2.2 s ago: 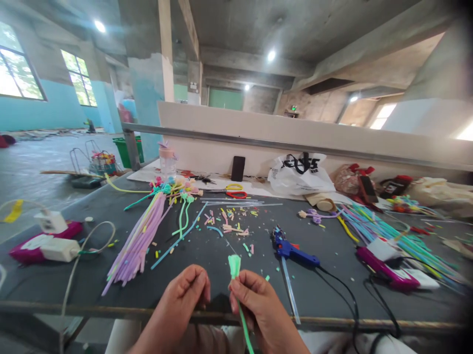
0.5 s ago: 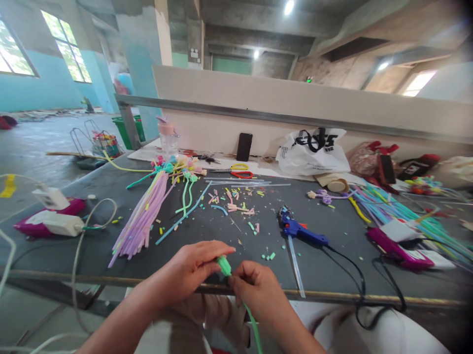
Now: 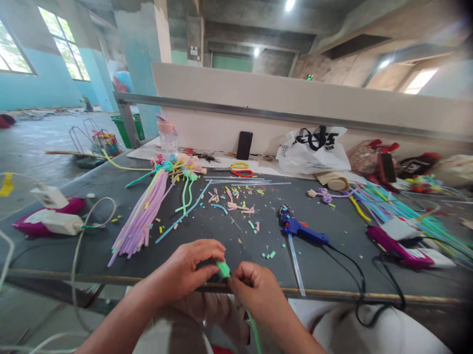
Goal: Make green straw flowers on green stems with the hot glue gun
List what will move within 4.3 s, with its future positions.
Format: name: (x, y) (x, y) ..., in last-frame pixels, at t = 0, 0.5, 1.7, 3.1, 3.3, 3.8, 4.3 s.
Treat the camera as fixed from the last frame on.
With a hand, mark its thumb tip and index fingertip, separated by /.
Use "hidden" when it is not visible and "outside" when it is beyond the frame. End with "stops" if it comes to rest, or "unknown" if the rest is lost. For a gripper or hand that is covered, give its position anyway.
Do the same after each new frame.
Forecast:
green flower on green stem: (224, 269) (223, 273) (223, 273) (256, 285) (256, 291) (239, 290) (241, 293)
left hand: (215, 269)/(226, 263) (216, 288)/(221, 260) (215, 283)/(222, 255) (230, 306)/(231, 304) (230, 306)/(235, 311) (224, 299)/(229, 298) (223, 298)/(223, 306)
right hand: (234, 281)/(235, 290) (243, 284)/(239, 299) (240, 286)/(237, 299) (253, 301)/(245, 276) (247, 303)/(244, 289) unknown

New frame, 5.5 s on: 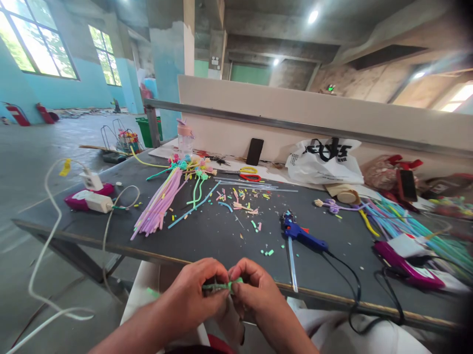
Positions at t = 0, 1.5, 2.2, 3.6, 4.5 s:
green flower on green stem: (233, 285) (228, 291) (229, 290) (235, 285) (233, 275)
left hand: (219, 290)/(226, 293) (217, 296)/(225, 300) (215, 295)/(220, 304) (224, 296)/(225, 294) (230, 275)/(218, 278)
right hand: (229, 286)/(235, 281) (229, 289)/(239, 284) (223, 291)/(232, 286) (230, 293)/(235, 285) (240, 292)/(236, 259)

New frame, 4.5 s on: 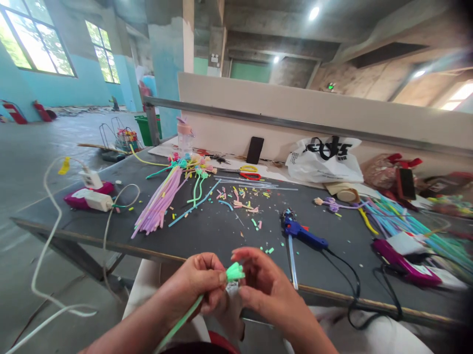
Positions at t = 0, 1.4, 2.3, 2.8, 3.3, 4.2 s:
green flower on green stem: (234, 272) (237, 277) (279, 221) (275, 222) (274, 224) (270, 223)
left hand: (231, 273)/(219, 275) (227, 286)/(229, 295) (282, 221)/(272, 234) (275, 220)/(265, 232) (274, 219)/(268, 233) (269, 228)/(265, 239)
right hand: (241, 289)/(236, 256) (232, 282)/(237, 276) (276, 228)/(279, 217) (274, 227)/(275, 214) (276, 228)/(275, 221) (272, 225)/(271, 214)

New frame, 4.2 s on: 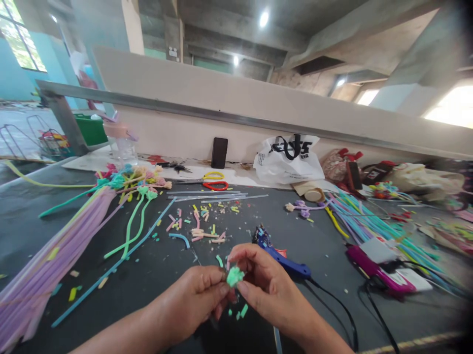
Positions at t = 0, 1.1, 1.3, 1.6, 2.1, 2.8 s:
green flower on green stem: (234, 276) (210, 221) (211, 207) (199, 204) (177, 196) (176, 199)
left hand: (233, 284)/(229, 306) (209, 228)/(225, 235) (214, 215)/(222, 223) (206, 212)/(206, 224) (181, 202)/(185, 214) (168, 197)/(189, 214)
right hand: (237, 284)/(234, 264) (298, 265)/(281, 246) (297, 269)/(280, 247) (293, 268)/(277, 244) (253, 232)/(242, 212) (204, 177)/(204, 174)

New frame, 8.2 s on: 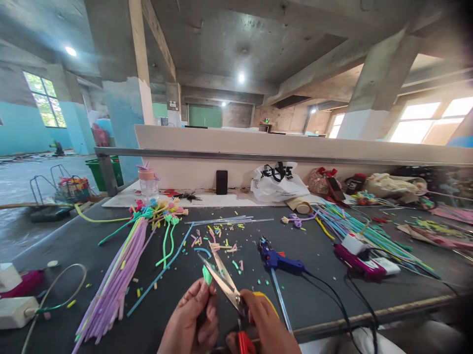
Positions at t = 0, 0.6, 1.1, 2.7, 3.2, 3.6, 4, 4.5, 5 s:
green flower on green stem: (207, 276) (211, 288) (209, 280) (220, 312) (215, 316) (214, 324) (213, 284) (223, 250) (247, 247)
red and yellow scissors: (239, 307) (241, 311) (249, 311) (251, 337) (247, 319) (245, 308) (242, 295) (222, 246) (223, 246)
left hand: (209, 284)/(213, 294) (216, 289)/(216, 304) (209, 289)/(211, 304) (219, 317)/(211, 341) (209, 327)/(209, 349) (206, 335)/outside (212, 285)/(216, 301) (225, 257)/(220, 263) (244, 251)/(241, 259)
right hand: (238, 334)/(234, 299) (240, 338)/(234, 304) (242, 331)/(240, 300) outside/(245, 334) unknown

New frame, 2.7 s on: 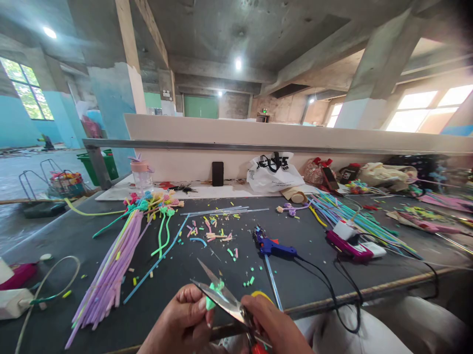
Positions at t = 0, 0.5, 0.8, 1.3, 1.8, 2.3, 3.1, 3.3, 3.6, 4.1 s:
green flower on green stem: (213, 296) (207, 300) (206, 307) (206, 271) (216, 239) (241, 235) (244, 244) (234, 236) stops
red and yellow scissors: (245, 318) (241, 302) (239, 292) (237, 280) (218, 235) stops
left hand: (211, 301)/(204, 323) (201, 310)/(201, 329) (198, 317)/(198, 338) (205, 271)/(209, 286) (218, 244)/(214, 251) (238, 239)/(235, 247) (244, 245)/(240, 260) (234, 238)/(235, 250) stops

